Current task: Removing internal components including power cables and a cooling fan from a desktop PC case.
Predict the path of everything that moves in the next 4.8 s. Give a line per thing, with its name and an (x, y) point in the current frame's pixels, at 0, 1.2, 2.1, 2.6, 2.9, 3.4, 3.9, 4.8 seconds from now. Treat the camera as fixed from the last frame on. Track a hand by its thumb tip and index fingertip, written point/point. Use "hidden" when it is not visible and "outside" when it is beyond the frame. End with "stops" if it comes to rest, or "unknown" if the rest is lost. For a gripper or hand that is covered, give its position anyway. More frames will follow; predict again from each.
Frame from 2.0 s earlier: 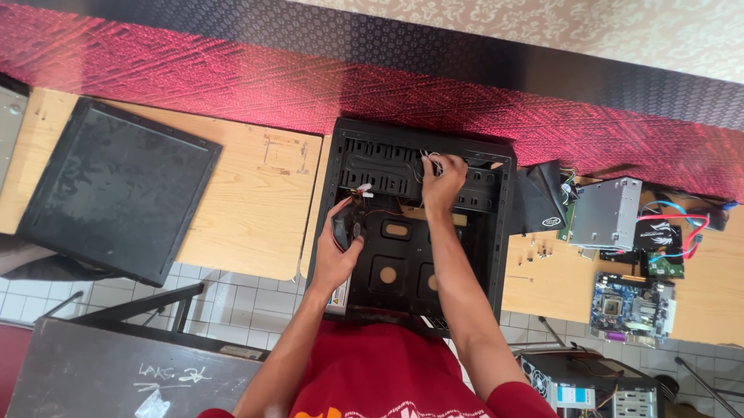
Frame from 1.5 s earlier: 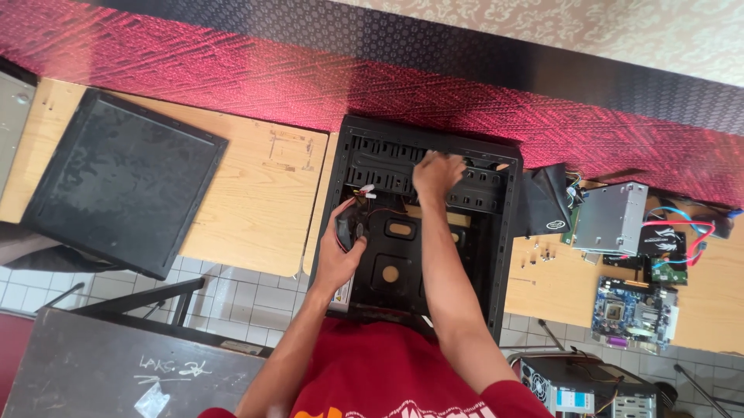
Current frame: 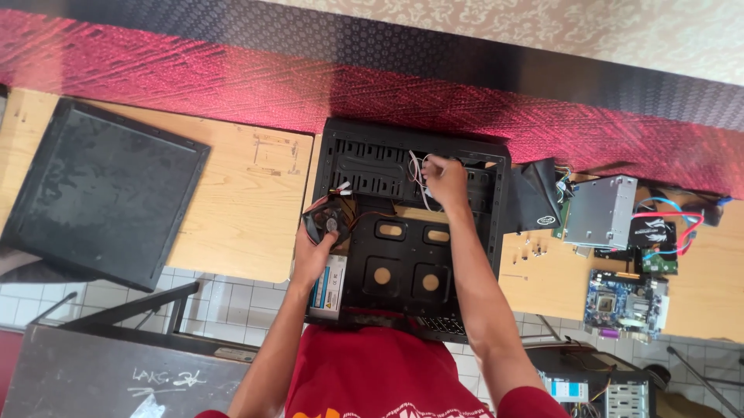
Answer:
left hand: (329, 232)/(321, 201) (335, 229)/(325, 196) (334, 231)/(325, 198) (334, 230)/(324, 196) (333, 230)/(325, 196) (334, 231)/(327, 195) (337, 233)/(329, 194) (343, 239)/(337, 199)
right hand: (425, 169)/(424, 160) (458, 231)/(465, 236) (411, 247)/(425, 252) (408, 234)/(419, 238) (413, 241)/(419, 239) (431, 199)/(434, 195) (403, 184)/(404, 176) (408, 214)/(408, 217)

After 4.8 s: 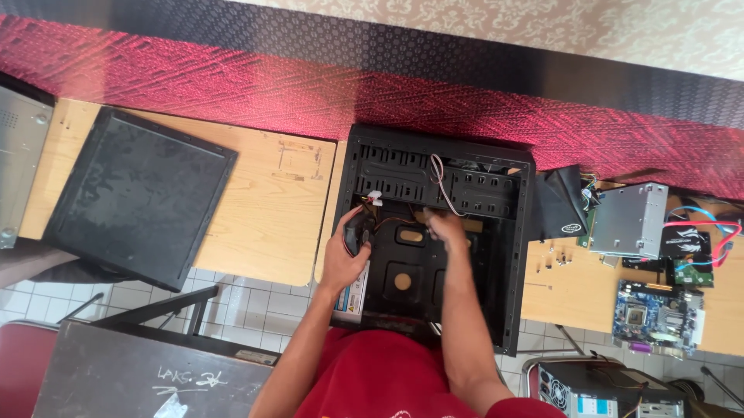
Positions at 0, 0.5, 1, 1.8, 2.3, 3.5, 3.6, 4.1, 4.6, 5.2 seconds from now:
small black cooling fan: (356, 232) (358, 234) (359, 232) (361, 233) (402, 258) (405, 261) (407, 265) (402, 268) (421, 274) (455, 278)
black cloth pad with logo: (558, 206) (558, 206) (558, 206) (558, 206) (558, 206) (558, 206) (558, 206) (563, 206) (634, 222) (507, 235)
left hand: (367, 243)/(362, 204) (367, 244)/(363, 205) (369, 243)/(364, 204) (371, 244)/(366, 203) (408, 268)/(407, 235) (411, 264)/(416, 249) (411, 269)/(415, 251) (409, 262)/(409, 251) (425, 269)/(430, 262) (447, 260)/(459, 252)
right hand: (428, 221)/(428, 224) (457, 217)/(453, 223) (437, 204)/(429, 212) (433, 213)/(439, 211) (453, 245)/(426, 214) (564, 235)/(563, 231) (570, 227)/(584, 230) (586, 209)/(594, 215) (689, 227)/(680, 234) (553, 244)/(599, 226)

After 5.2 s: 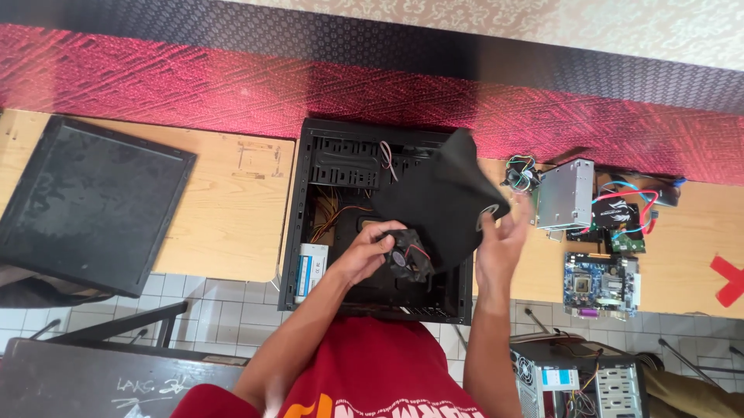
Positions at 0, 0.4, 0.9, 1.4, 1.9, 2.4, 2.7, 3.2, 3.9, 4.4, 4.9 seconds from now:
small black cooling fan: (406, 254) (413, 260) (413, 257) (395, 241) (400, 260) (389, 242) (384, 236) (383, 236) (379, 231) (372, 234) (369, 238)
black cloth pad with logo: (442, 203) (402, 218) (407, 220) (426, 210) (410, 218) (463, 216) (445, 234) (414, 244) (402, 250) (404, 255) (411, 261)
left hand: (397, 237)/(408, 230) (407, 242)/(417, 234) (414, 240)/(419, 232) (399, 236)/(399, 230) (404, 239)/(409, 232) (396, 241)/(400, 232) (396, 249)/(392, 232) (395, 248)/(393, 232) (388, 250)/(382, 232) (386, 255)/(385, 236) (391, 242)/(382, 237)
right hand: (488, 212)/(525, 193) (427, 232)/(423, 216) (424, 224)/(418, 215) (434, 219)/(443, 212) (423, 217)/(425, 211) (460, 209)/(464, 206) (432, 219)/(448, 199) (412, 244)/(401, 220) (411, 248)/(383, 227) (409, 255)/(384, 232) (415, 260)/(389, 242)

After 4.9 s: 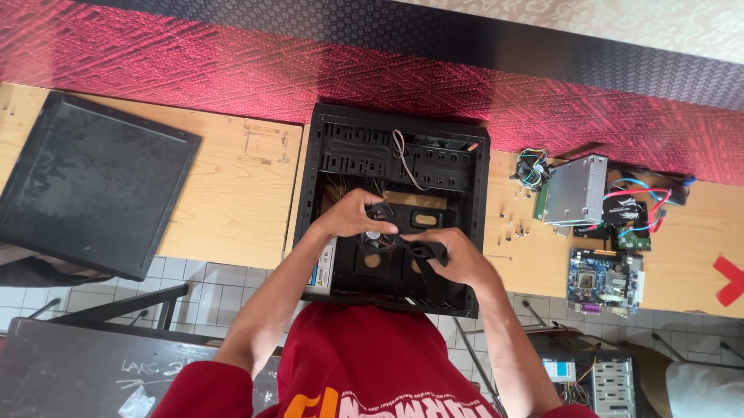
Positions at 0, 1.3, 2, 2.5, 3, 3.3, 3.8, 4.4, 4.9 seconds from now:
small black cooling fan: (378, 229) (381, 198) (378, 194) (390, 201) (387, 206) (383, 198) (366, 185) (374, 190) (381, 194)
black cloth pad with logo: (425, 255) (445, 234) (422, 238) (431, 232) (434, 240) (426, 242) (422, 249) (404, 241) (414, 244)
left hand: (401, 234)/(391, 228) (393, 200)/(386, 191) (378, 158)/(384, 177) (392, 177)/(392, 185) (386, 181)/(391, 193) (378, 179)/(386, 189) (347, 163)/(373, 170) (347, 165)/(378, 176) (352, 168)/(377, 173)
right hand: (424, 252)/(398, 233) (435, 224)/(431, 210) (409, 227)/(401, 217) (423, 212)/(415, 233) (416, 220)/(426, 243) (414, 234)/(425, 253) (414, 249)/(406, 233) (399, 246)/(387, 234) (406, 236)/(397, 222)

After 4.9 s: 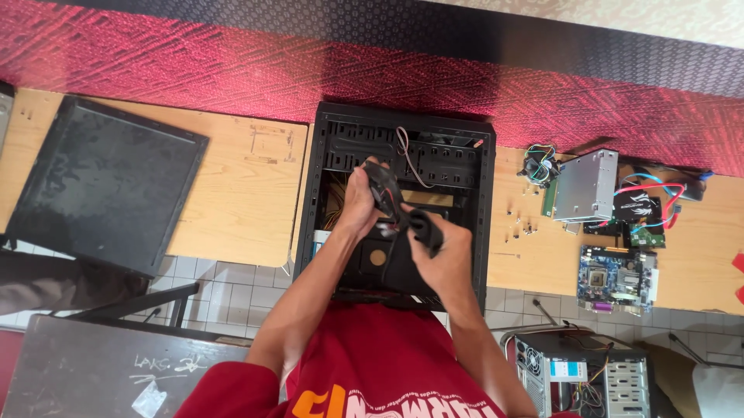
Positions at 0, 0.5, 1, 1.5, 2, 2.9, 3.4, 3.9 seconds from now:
small black cooling fan: (385, 192) (377, 180) (411, 194) (395, 186) (402, 187) (411, 187) (415, 190) (416, 194)
black cloth pad with logo: (417, 242) (413, 241) (456, 232) (439, 244) (456, 233) (432, 233) (435, 237) (445, 234)
left hand: (355, 166)/(381, 171) (348, 161)/(379, 170) (400, 193)/(396, 168) (389, 188)/(391, 175) (399, 194)/(389, 186) (417, 201)/(413, 182) (415, 196)/(412, 176) (421, 200)/(415, 180)
right hand: (410, 233)/(401, 219) (404, 234)/(398, 232) (446, 213)/(464, 201) (417, 228)/(440, 210) (459, 214)/(464, 198) (431, 234)/(416, 212) (431, 247)/(422, 228) (454, 222)/(436, 208)

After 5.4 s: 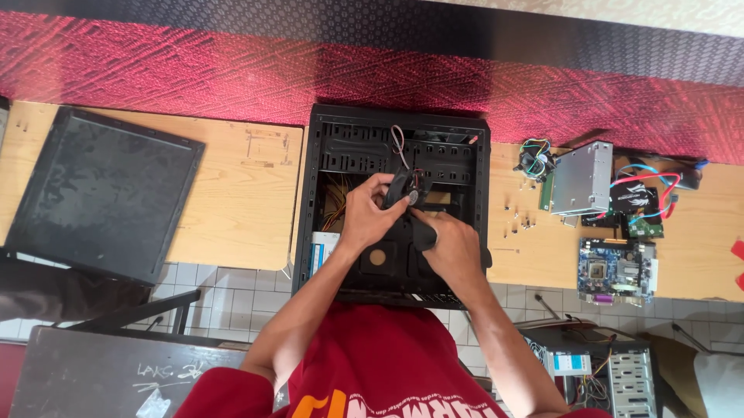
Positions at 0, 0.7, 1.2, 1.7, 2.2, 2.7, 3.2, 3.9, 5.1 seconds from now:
small black cooling fan: (406, 193) (409, 189) (419, 203) (412, 200) (406, 203) (407, 215) (416, 215) (407, 207) (410, 199)
black cloth pad with logo: (421, 236) (445, 244) (438, 249) (448, 259) (452, 232) (437, 231) (429, 245) (436, 228) (427, 240)
left hand: (407, 199)/(401, 181) (406, 197)/(398, 183) (415, 213)/(412, 201) (410, 206)/(405, 191) (404, 205)/(400, 186) (406, 210)/(409, 193) (407, 210)/(414, 196) (414, 214)/(414, 187) (422, 225)/(391, 166)
right hand: (425, 239)/(409, 215) (437, 217)/(452, 222) (432, 229)/(432, 231) (473, 236)/(460, 235) (457, 226)/(483, 206) (435, 216)/(453, 199) (445, 211)/(449, 209) (420, 210)/(447, 203) (439, 212)/(439, 200)

